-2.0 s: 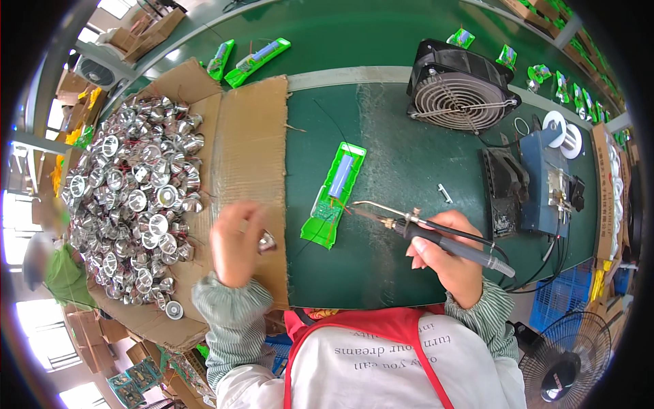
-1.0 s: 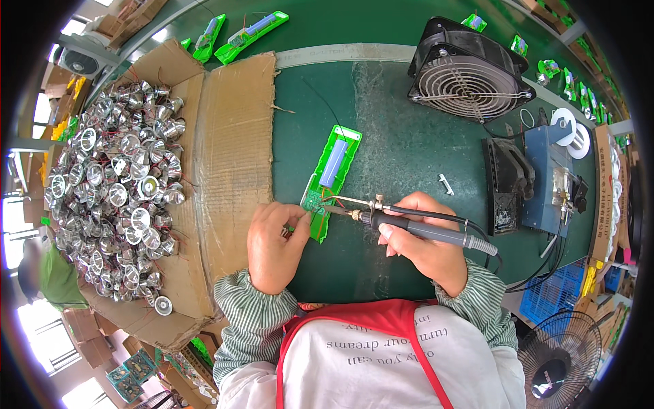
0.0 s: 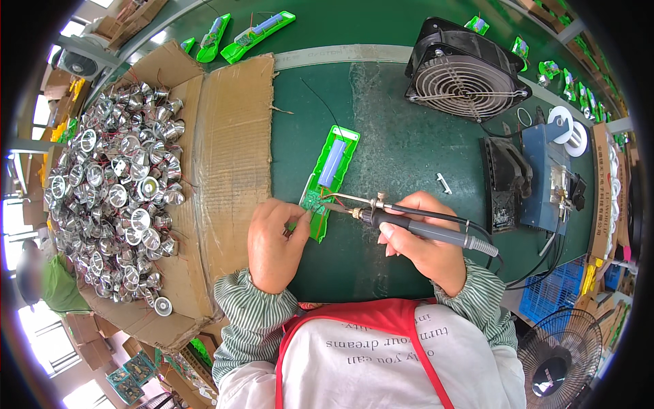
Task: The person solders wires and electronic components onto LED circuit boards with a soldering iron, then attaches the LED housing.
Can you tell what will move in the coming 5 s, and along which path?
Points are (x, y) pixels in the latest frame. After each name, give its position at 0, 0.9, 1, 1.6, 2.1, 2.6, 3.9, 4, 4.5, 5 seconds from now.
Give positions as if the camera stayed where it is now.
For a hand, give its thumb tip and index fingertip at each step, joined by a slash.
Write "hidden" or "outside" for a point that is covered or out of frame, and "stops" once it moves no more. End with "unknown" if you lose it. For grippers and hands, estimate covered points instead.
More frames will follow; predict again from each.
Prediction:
grey soldering iron with solder feeder: (414, 226) (407, 221) (411, 222) (442, 227) (463, 213) (459, 206) (454, 235) (454, 234) (450, 231) (447, 236)
green LED housing with battery and board: (329, 182) (329, 182) (329, 182) (329, 174) (416, 30) (470, 24) stops
green LED housing with battery and board: (259, 36) (259, 36) (259, 36) (259, 36) (259, 36) (282, 28) (339, 189) stops
silver LED reflector cup with wires: (287, 232) hidden hidden (300, 238) (389, 68) (413, 40) (413, 40) (413, 40) hidden hidden
silver LED reflector cup with wires: hidden hidden hidden hidden hidden hidden (175, 191) (175, 191) (176, 187) (233, 214)
left hand: (304, 217)/(299, 217) (303, 214)/(297, 214) (302, 214)/(297, 214) (316, 227)/(299, 203) (387, 58)/(384, 41) (280, 48)/(272, 16) (173, 181)/(163, 175) (172, 179)/(162, 176) (166, 174)/(161, 173) (214, 199)/(213, 195)
right hand: (387, 228)/(391, 222) (378, 224)/(383, 217) (384, 225)/(388, 219) (424, 231)/(426, 219) (445, 210)/(448, 203) (442, 205)/(446, 199) (439, 235)/(443, 222) (439, 233)/(444, 222) (433, 230)/(439, 221) (428, 238)/(431, 227)

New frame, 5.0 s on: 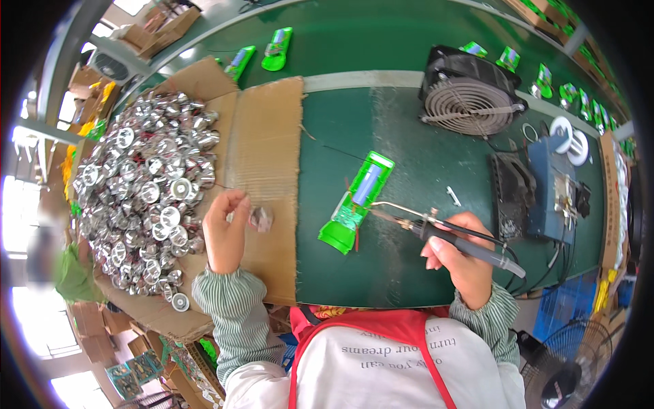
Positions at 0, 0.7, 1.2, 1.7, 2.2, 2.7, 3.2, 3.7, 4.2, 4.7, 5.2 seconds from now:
grey soldering iron with solder feeder: (454, 240) (428, 238) (425, 237) (437, 242) (437, 244) (429, 242) (434, 241) (452, 239) (471, 230) (475, 218) (477, 216)
green LED housing with battery and board: (358, 201) (358, 201) (358, 201) (358, 201) (358, 201) (358, 201) (358, 201) (358, 201) (366, 89) (453, 40) (453, 40)
green LED housing with battery and board: (277, 48) (277, 48) (277, 48) (277, 48) (277, 48) (277, 48) (277, 48) (277, 48) (277, 48) (277, 48) (331, 77)
silver LED reflector cup with wires: (261, 218) (317, 240) (373, 139) (418, 57) stops
left hand: (244, 202)/(243, 199) (331, 231)/(328, 227) unknown
right hand: (436, 241)/(439, 232) (403, 240)/(408, 235) (401, 239)/(405, 232) (415, 244)/(418, 232) (413, 245)/(417, 238) (404, 245)/(409, 238) (408, 244)/(412, 237) (428, 240)/(431, 233) (450, 226)/(452, 218) (458, 214)/(463, 209) (463, 215)/(468, 207)

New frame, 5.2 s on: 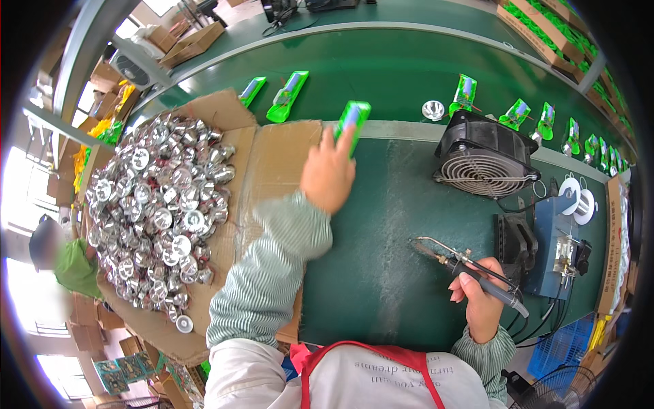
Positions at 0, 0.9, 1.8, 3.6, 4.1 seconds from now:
grey soldering iron with solder feeder: (476, 277) (464, 303) (430, 302) (422, 294) (417, 291)
green LED housing with battery and board: (348, 130) (357, 250) stops
silver LED reflector cup with wires: hidden (220, 201) (320, 289) (320, 284) hidden
left hand: (348, 166)/(347, 127) (232, 219)/(234, 213) (331, 279)/(328, 276) (332, 276)/(329, 274) (334, 274)/(330, 276)
right hand: (463, 276)/(469, 268) (448, 301)/(453, 290) (408, 303)/(413, 296) (400, 295)/(405, 288) (395, 293)/(398, 287)

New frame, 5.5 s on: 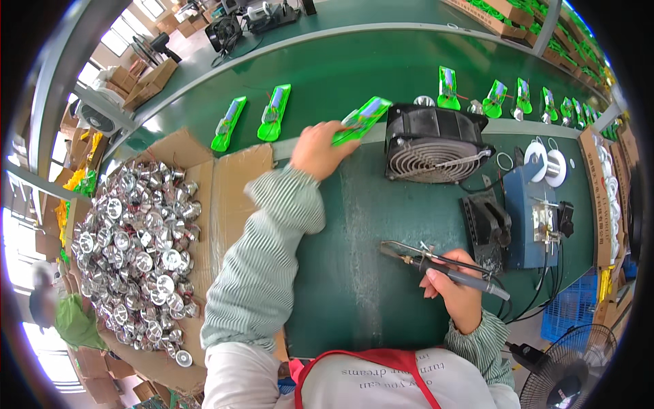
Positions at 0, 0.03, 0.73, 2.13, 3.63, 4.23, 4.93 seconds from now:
grey soldering iron with solder feeder: (450, 273) (451, 271) (451, 263) (439, 286) (391, 293) (385, 291) (396, 295)
green LED housing with battery and board: (360, 122) (367, 115) (411, 102) stops
green LED housing with battery and board: (274, 111) (274, 111) (288, 120) (322, 262) stops
silver LED reflector cup with wires: hidden hidden hidden (166, 281) (289, 302) stops
left hand: (353, 151)/(341, 136) (363, 137)/(352, 123) (289, 141)/(280, 106) (200, 296)/(199, 289) (303, 290)/(298, 289) stops
right hand: (431, 274)/(436, 266) (433, 271)/(438, 264) (438, 264)/(443, 256) (431, 286)/(434, 275) (368, 298)/(373, 290) (363, 297)/(367, 289) (373, 300)/(377, 291)

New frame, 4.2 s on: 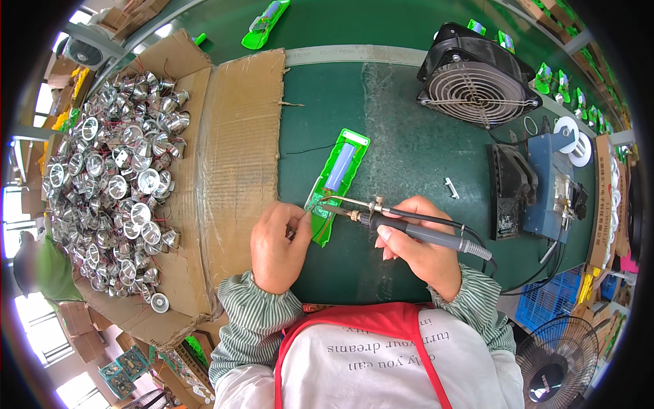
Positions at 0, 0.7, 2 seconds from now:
grey soldering iron with solder feeder: (411, 229) (424, 235) (432, 234)
right hand: (384, 233)/(389, 224) (397, 238)/(401, 227) (407, 238)/(409, 224)

